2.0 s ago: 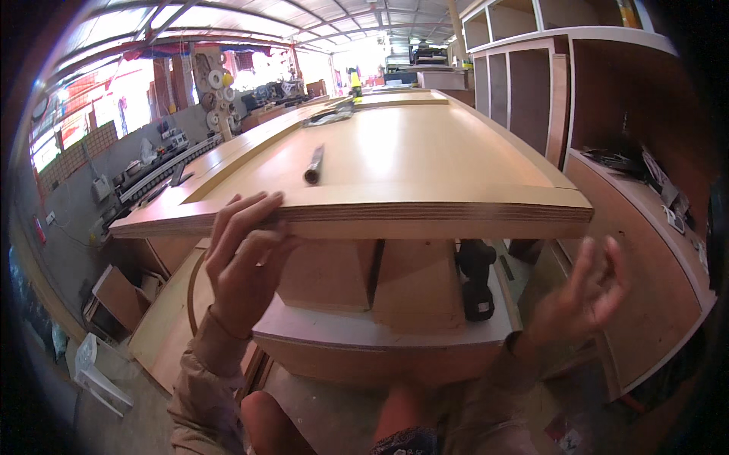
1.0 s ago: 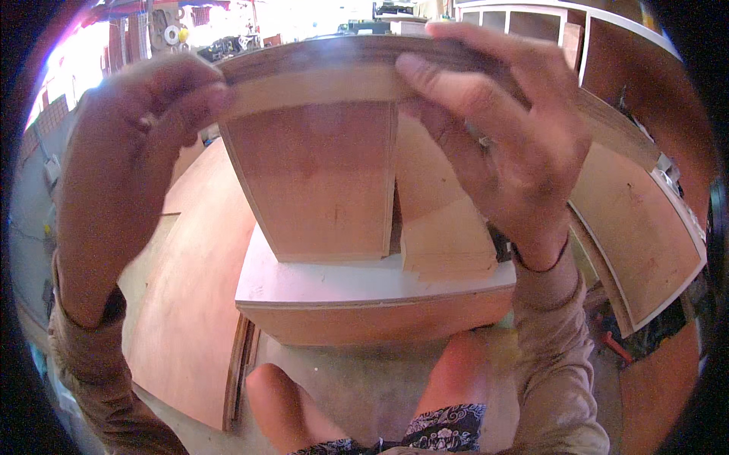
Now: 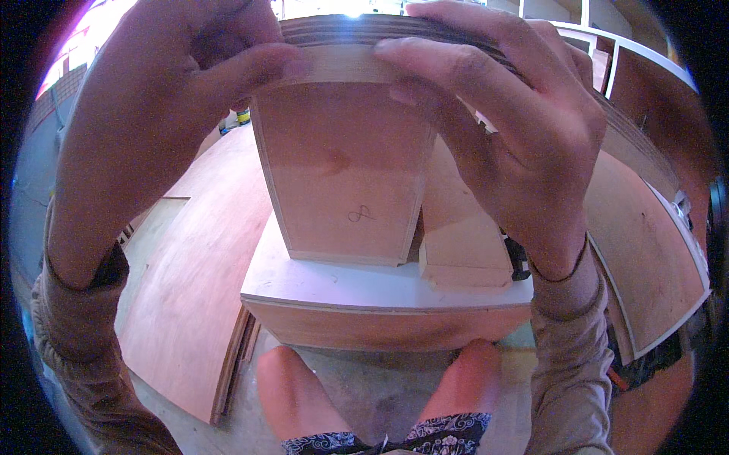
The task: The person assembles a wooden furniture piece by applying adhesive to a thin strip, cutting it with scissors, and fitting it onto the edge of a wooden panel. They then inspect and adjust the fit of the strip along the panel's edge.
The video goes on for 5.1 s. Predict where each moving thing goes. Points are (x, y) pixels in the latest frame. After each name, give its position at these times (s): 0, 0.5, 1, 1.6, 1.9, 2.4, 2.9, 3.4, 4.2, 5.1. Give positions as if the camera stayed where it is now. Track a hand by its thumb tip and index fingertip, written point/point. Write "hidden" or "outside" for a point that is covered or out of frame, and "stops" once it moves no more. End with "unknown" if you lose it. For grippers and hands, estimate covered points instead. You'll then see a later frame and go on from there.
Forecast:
thin wood veneer edge strip: (339, 64) (346, 59) (342, 57) (336, 55) (333, 56) (353, 58) (396, 65) (241, 76) (240, 76) (217, 85)
left hand: (273, 63)/(241, 67) (284, 58)/(238, 73) (285, 63)/(242, 53) (288, 80)/(272, 63) (285, 79)/(281, 52) (296, 83)/(275, 62) (321, 89)/(313, 66) (207, 111)/(200, 76) (182, 100)/(189, 75) (190, 125)/(179, 104)
right hand: (416, 100)/(408, 72) (425, 82)/(412, 53) (385, 83)/(406, 54) (400, 73)/(398, 46) (390, 68)/(382, 35) (423, 84)/(426, 53) (473, 107)/(471, 66) (326, 93)/(279, 43) (329, 88)/(307, 54) (276, 95)/(237, 59)

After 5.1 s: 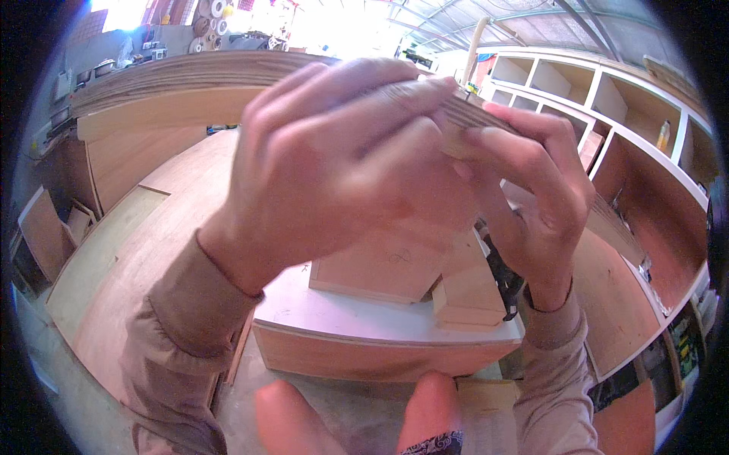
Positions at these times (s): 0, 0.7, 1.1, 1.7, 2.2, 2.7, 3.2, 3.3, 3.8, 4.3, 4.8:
thin wood veneer edge strip: (452, 139) (328, 70) (451, 152) (381, 121) (380, 87) (414, 109) (347, 72) (326, 68) (287, 70) (258, 84) (279, 75)
left hand: (408, 157)/(418, 133) (462, 203)/(450, 180) (371, 157)/(389, 132) (292, 122)/(337, 89) (237, 84)/(271, 54) (259, 110)/(287, 81) (227, 85)/(246, 61) (215, 77)/(231, 53) (222, 87)/(226, 62) (217, 100)/(219, 71) (232, 92)/(234, 65)
right hand: (474, 167)/(481, 132) (464, 181)/(500, 117) (469, 184)/(471, 142) (435, 150)/(424, 111) (463, 135)/(456, 91) (500, 179)/(505, 135) (413, 113)/(395, 70) (402, 109)/(385, 71) (340, 97)/(321, 66) (300, 106)/(282, 66) (315, 96)/(315, 52)

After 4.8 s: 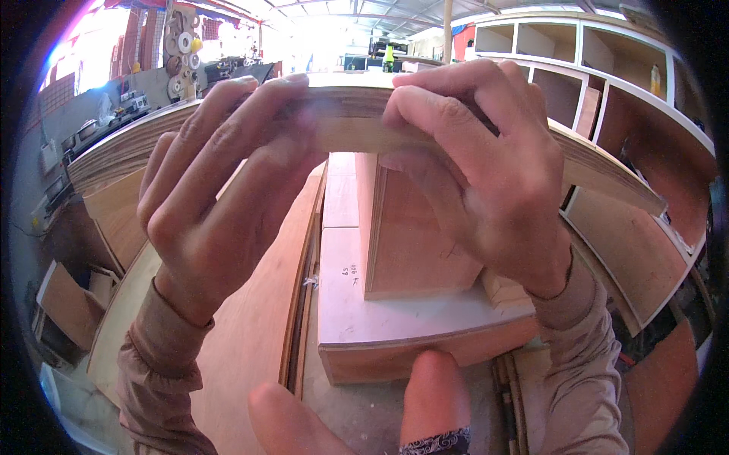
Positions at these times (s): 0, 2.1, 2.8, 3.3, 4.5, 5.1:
thin wood veneer edge strip: (359, 134) (444, 121) (308, 149) (214, 173) (217, 155) (206, 160)
left hand: (290, 155)/(293, 126) (369, 146)/(314, 67) (148, 270)/(112, 255) (125, 221)/(114, 181) (128, 188)/(127, 166) (133, 189)/(125, 164)
right hand: (405, 155)/(409, 110) (495, 167)/(493, 121) (456, 186)/(436, 120) (312, 181)/(252, 136) (304, 169)/(271, 145) (306, 167)/(273, 144)

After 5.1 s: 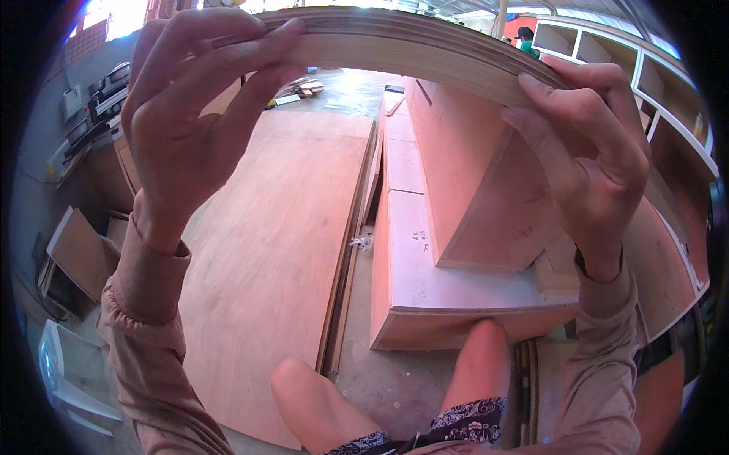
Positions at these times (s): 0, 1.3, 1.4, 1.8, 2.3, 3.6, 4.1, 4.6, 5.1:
thin wood veneer edge strip: (444, 66) (431, 46) (472, 64) (517, 87) (526, 89) (608, 141) (613, 143) (597, 141) (568, 117)
left hand: (266, 75)/(284, 32) (369, 31)/outside (406, 47)/outside (449, 93)/(470, 27) (474, 84)/(505, 48) unknown
right hand: (525, 115)/(526, 86) (492, 97)/(476, 62) (517, 111)/(504, 76) (552, 129)/(555, 104) (530, 103)/(557, 68) (513, 85)/(499, 57) (546, 116)/(545, 94) (635, 182)/(651, 176) (611, 190)/(642, 131)

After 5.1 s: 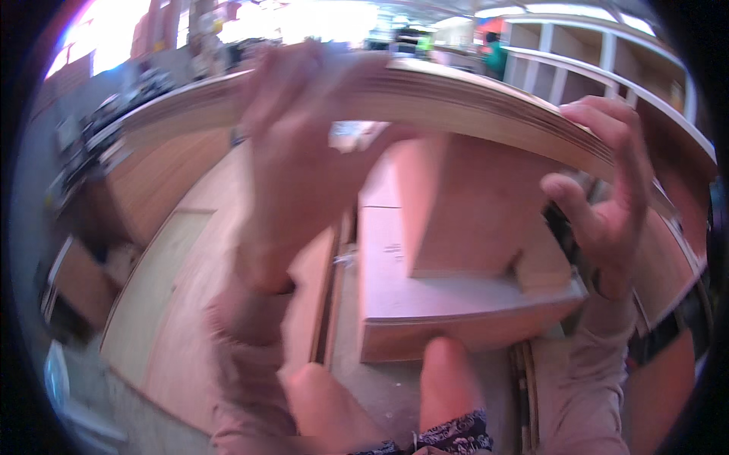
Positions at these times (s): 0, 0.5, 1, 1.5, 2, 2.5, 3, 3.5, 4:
thin wood veneer edge strip: (467, 118) (305, 106) (253, 112) (196, 118) (187, 117) (187, 118) (186, 115) (201, 114) (213, 113)
left hand: (388, 126)/(388, 64) (210, 123)/(169, 81) (129, 133)/(141, 131) (134, 130)/(143, 132) (136, 128)/(147, 128) (137, 134)/(143, 126) (182, 121)/(151, 109) (169, 108)/(160, 93) (176, 126)/(170, 107)
right hand: (537, 184)/(567, 109) (427, 129)/(401, 60) (444, 136)/(417, 70) (278, 140)/(234, 91) (257, 126)/(211, 103) (255, 109)/(213, 98) (244, 115)/(210, 95) (241, 117)/(213, 90) (248, 119)/(213, 86)

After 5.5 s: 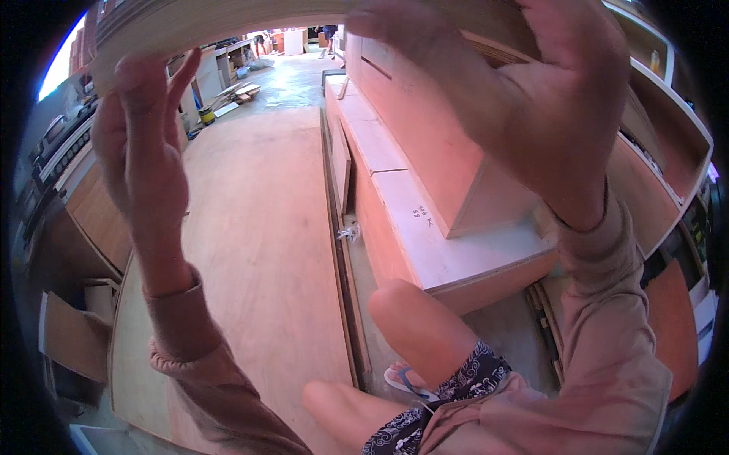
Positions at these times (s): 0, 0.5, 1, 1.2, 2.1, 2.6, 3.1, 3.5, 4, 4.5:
thin wood veneer edge strip: (308, 11) outside outside outside outside outside (433, 17) (428, 13) (400, 25) (419, 17)
left hand: (119, 83)/(157, 34) (408, 38)/outside (253, 15)/outside (236, 19)/outside (198, 6)/outside outside outside/(208, 5) (181, 21)/(195, 12) (137, 37)/(139, 49) (112, 66)/(131, 59)
right hand: (416, 42)/outside (415, 25)/outside (385, 26)/outside (387, 27)/outside (363, 15)/outside outside (538, 86)/outside (499, 76)/outside (460, 48)/outside (477, 48)/(449, 20)

